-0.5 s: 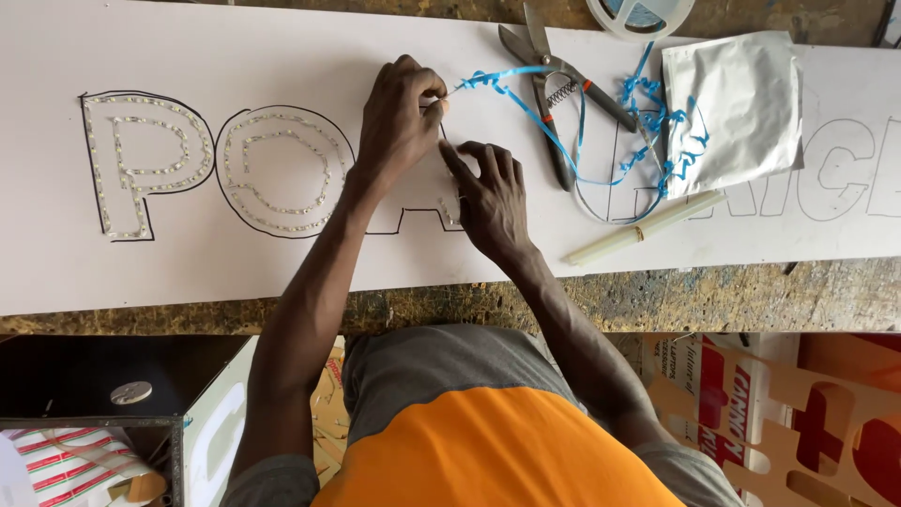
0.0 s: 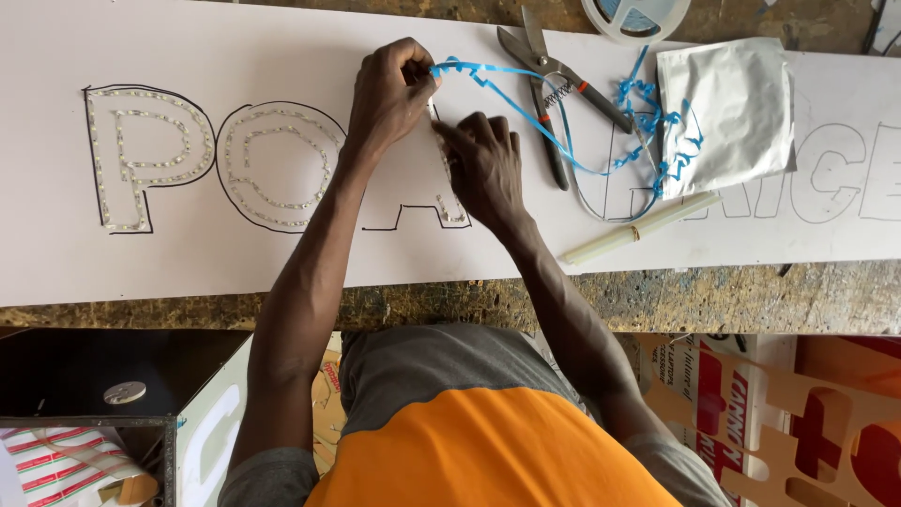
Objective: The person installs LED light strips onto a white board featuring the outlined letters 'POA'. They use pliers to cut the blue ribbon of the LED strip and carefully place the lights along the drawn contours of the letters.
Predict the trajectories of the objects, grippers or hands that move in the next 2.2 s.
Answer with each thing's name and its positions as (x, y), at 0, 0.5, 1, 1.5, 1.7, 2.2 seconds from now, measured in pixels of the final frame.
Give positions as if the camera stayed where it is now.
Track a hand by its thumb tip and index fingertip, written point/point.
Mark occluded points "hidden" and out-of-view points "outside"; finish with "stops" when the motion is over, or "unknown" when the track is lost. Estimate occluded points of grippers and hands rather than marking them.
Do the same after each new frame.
LED strip with blue backing ribbon: (469, 70) (442, 73) (450, 87) (450, 83) (451, 82) (443, 83)
left hand: (437, 77)/(430, 76) (411, 87)/(409, 73) (413, 111)/(413, 96) (418, 114)/(417, 94) (414, 114)/(419, 96) (408, 92)/(410, 82)
right hand: (451, 148)/(436, 121) (430, 116)/(433, 115) (454, 140)/(432, 120) (456, 160)/(432, 117) (456, 168)/(432, 116) (446, 144)/(427, 105)

